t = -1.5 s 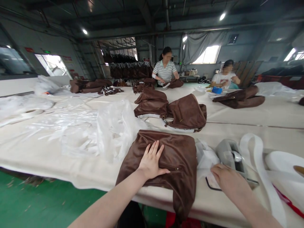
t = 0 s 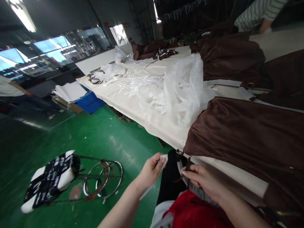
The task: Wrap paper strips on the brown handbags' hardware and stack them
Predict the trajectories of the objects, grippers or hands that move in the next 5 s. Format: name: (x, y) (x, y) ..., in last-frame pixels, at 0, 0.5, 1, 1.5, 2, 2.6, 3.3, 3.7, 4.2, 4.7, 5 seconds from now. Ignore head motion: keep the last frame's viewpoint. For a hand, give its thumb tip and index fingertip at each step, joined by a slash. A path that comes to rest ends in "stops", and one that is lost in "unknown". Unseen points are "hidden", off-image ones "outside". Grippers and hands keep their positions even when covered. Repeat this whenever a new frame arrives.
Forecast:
brown handbag: (252, 142) (231, 135) (229, 133) (233, 134) (236, 135) (239, 135) (238, 135) (246, 137) (247, 140) (245, 139) (243, 138)
white paper strip: (154, 174) (158, 183) (165, 181) (167, 191) (167, 192) (170, 182) (167, 190) (175, 181) (175, 173) (182, 162) (183, 161)
left hand: (166, 160)/(164, 167) (170, 177)/(162, 182) (168, 184)/(168, 188) (170, 197)/(170, 198) (172, 200)/(169, 202) (178, 189)/(172, 194) (175, 174)/(167, 185) (183, 165)/(174, 174) (183, 161)/(183, 167) (182, 165)/(183, 163) (182, 171)/(184, 161)
right hand: (183, 170)/(182, 173) (192, 173)/(192, 171) (195, 165)/(195, 164) (195, 164)/(194, 165) (196, 165)/(194, 164) (182, 174)/(181, 174) (182, 164)/(182, 168) (190, 164)/(189, 168) (184, 161)/(183, 164) (183, 159)/(186, 168) (185, 160)/(187, 169)

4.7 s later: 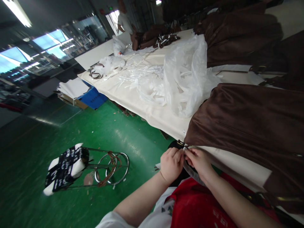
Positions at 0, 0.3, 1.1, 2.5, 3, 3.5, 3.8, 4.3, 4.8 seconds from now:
brown handbag: (249, 127) (247, 126) (251, 128) hidden hidden (265, 132) (256, 128) (251, 128) (251, 129)
white paper strip: (182, 152) (183, 151) (186, 153) hidden hidden (186, 155) (185, 156) stops
piece of clear tape: hidden hidden hidden hidden hidden (262, 186) (188, 158) (186, 156) hidden
left hand: (182, 154)/(184, 152) (183, 160)/(184, 151) (188, 155)/(187, 160) unknown
right hand: (184, 149)/(187, 158) (185, 149)/(188, 158) (187, 154)/(187, 157) unknown

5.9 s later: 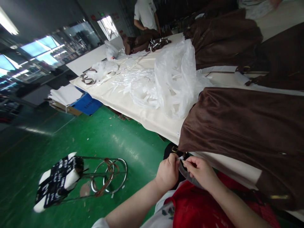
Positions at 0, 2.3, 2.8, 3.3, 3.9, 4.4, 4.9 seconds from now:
brown handbag: (245, 132) (272, 33) (239, 117) (241, 133) (236, 127) (237, 125) (245, 125)

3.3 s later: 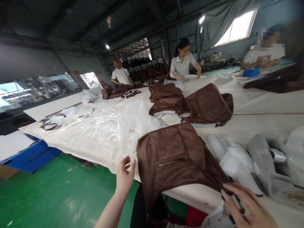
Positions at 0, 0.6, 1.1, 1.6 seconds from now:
brown handbag: (176, 158) (172, 154) (174, 153) (173, 152)
left hand: (136, 160)/(132, 157) (144, 151)/(144, 145) (144, 151)/(144, 148) (138, 160)/(139, 157)
right hand: (224, 197)/(223, 183) (213, 195)/(213, 185) (232, 171)/(229, 171) (253, 170)/(252, 168)

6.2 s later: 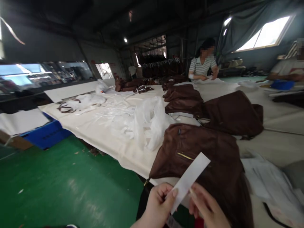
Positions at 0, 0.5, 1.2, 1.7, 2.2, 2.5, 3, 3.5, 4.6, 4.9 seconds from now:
white paper strip: (190, 179) (171, 219) (181, 208) (167, 214) (165, 226) outside (176, 217) (179, 211) (188, 212) (188, 200)
left hand: (175, 189)/(173, 200) (182, 191)/(175, 195) (204, 193)/(198, 196) (187, 205)/(182, 208) (185, 225)/(181, 227) (189, 226)/(184, 225) (200, 193)/(187, 201) (202, 185)/(187, 194) (199, 175)/(189, 185) (199, 169)/(191, 179)

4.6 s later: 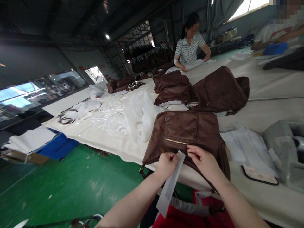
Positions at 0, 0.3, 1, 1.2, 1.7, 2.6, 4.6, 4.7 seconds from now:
brown handbag: (188, 139) (188, 139) (186, 139) (185, 138) (185, 139) (185, 139) (182, 143) (183, 143)
white paper strip: (171, 183) (172, 175) (176, 166) (177, 165) (184, 152) stops
left hand: (180, 153)/(172, 163) (181, 148)/(175, 158) (186, 151)/(187, 156) (184, 151)/(187, 156) (182, 153)/(182, 156) (183, 153)/(185, 159) (183, 155)/(184, 161) (184, 155)/(184, 161)
right hand: (190, 154)/(187, 148) (193, 153)/(190, 150) (187, 152)/(187, 159) stops

